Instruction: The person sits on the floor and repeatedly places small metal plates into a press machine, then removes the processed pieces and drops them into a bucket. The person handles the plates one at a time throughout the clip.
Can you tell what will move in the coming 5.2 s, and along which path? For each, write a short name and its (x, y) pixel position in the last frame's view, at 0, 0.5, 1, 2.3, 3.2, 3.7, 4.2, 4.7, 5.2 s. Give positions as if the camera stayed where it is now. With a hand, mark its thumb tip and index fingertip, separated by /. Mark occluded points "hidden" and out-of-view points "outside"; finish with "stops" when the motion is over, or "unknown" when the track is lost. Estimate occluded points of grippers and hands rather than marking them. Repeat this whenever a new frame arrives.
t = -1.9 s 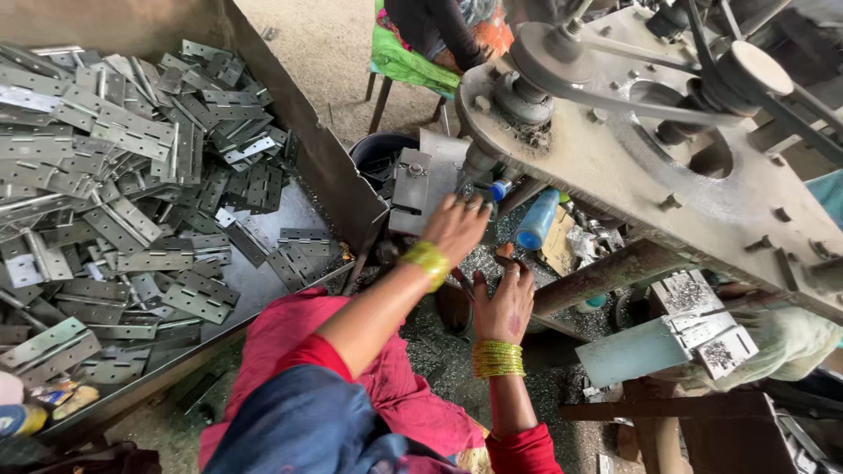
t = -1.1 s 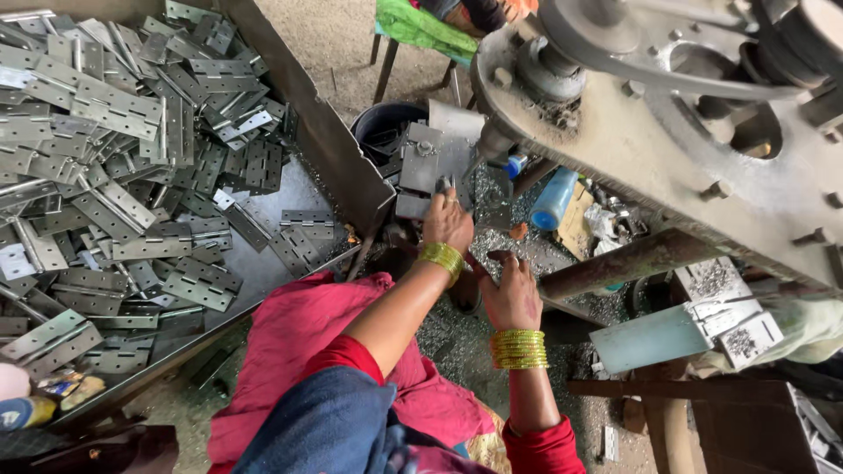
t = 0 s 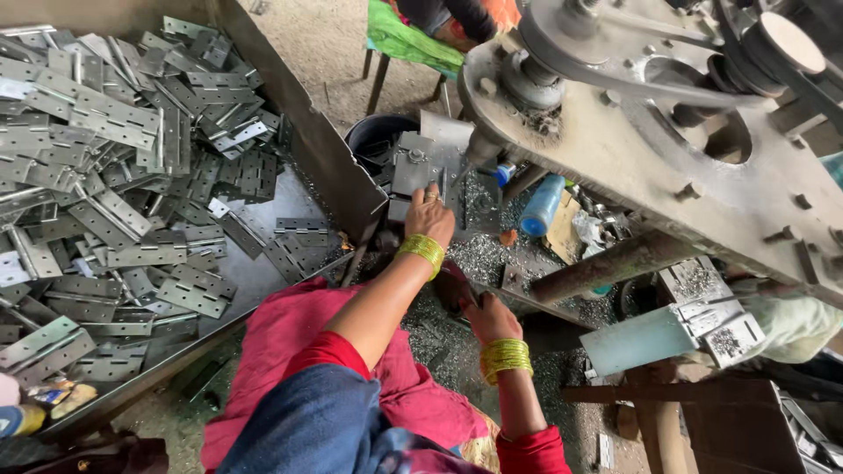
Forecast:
steel hinge plate: (443, 186) (443, 185) (446, 171) (449, 153) stops
steel hinge plate: (290, 258) (290, 258) (290, 258) (266, 245) (347, 251) (442, 215) (442, 197) (442, 187) (444, 173)
bent metal lever handle: (469, 292) (464, 304) (456, 316) (471, 254) (465, 260) (469, 285) (455, 319) stops
left hand: (443, 218)/(435, 225) (445, 219)/(439, 224) (446, 204)/(441, 207) (284, 234)/(282, 235) (333, 250)/(337, 248) (448, 245)/(450, 219) (442, 233)/(434, 228) (444, 210)/(435, 191) (444, 210)/(437, 210)
right hand: (465, 310)/(478, 311) (461, 308)/(465, 316) (451, 324)/(466, 328) (486, 246)/(498, 242) (470, 275)/(478, 268) (466, 303)/(484, 285) (450, 328)/(463, 326) (453, 329)/(464, 331) (449, 333)/(464, 333)

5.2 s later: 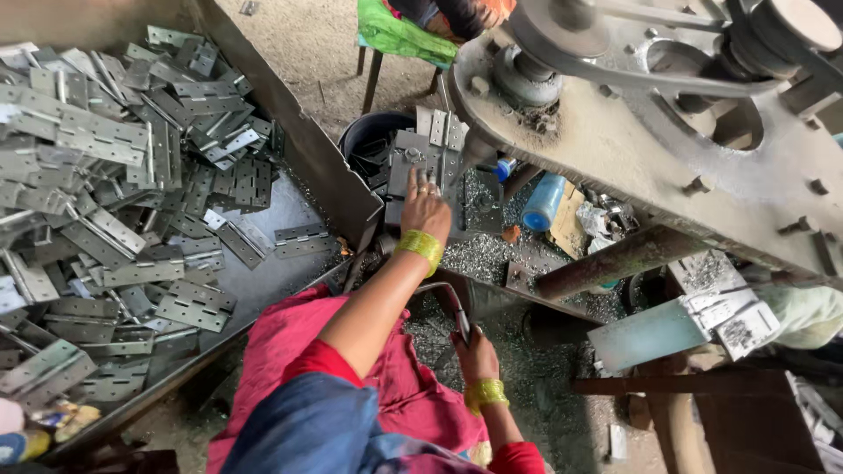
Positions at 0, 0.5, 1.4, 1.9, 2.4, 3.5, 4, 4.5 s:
steel hinge plate: (441, 172) (439, 160) (450, 199) (439, 193) (440, 194) (442, 184) (439, 171) (441, 161)
bent metal lever handle: (461, 320) (461, 321) (482, 273) (467, 273) (468, 294) (471, 306) (462, 314) (461, 321)
left hand: (443, 210)/(436, 210) (444, 197)/(439, 177) (468, 207)/(460, 198) (448, 220)/(441, 222) (447, 221)/(439, 229) (441, 219)/(439, 214) (437, 207)/(432, 209) (444, 193)/(437, 180)
right hand: (455, 333)/(470, 332) (455, 331)/(472, 328) (489, 264)/(510, 245) (471, 285)/(488, 267) (461, 306)/(482, 300) (461, 312)/(476, 317) (457, 320)/(473, 319) (456, 326)/(474, 326)

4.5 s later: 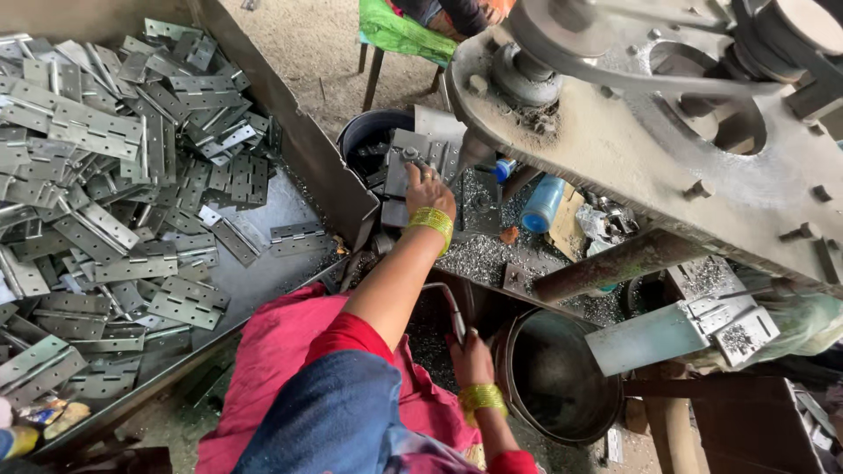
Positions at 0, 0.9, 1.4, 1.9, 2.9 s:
steel hinge plate: (234, 237) (228, 225) (264, 279) (379, 307) (441, 199)
bent metal lever handle: (457, 323) (471, 255) (462, 253) (427, 276) (459, 317)
left hand: (442, 194)/(435, 180) (260, 235)/(262, 211) (268, 280)/(259, 274) (379, 294)/(384, 282) (445, 234)/(439, 239)
right hand: (453, 328)/(470, 328) (481, 255)/(502, 256) (464, 271)/(481, 256) (407, 292)/(408, 277) (455, 335)/(469, 322)

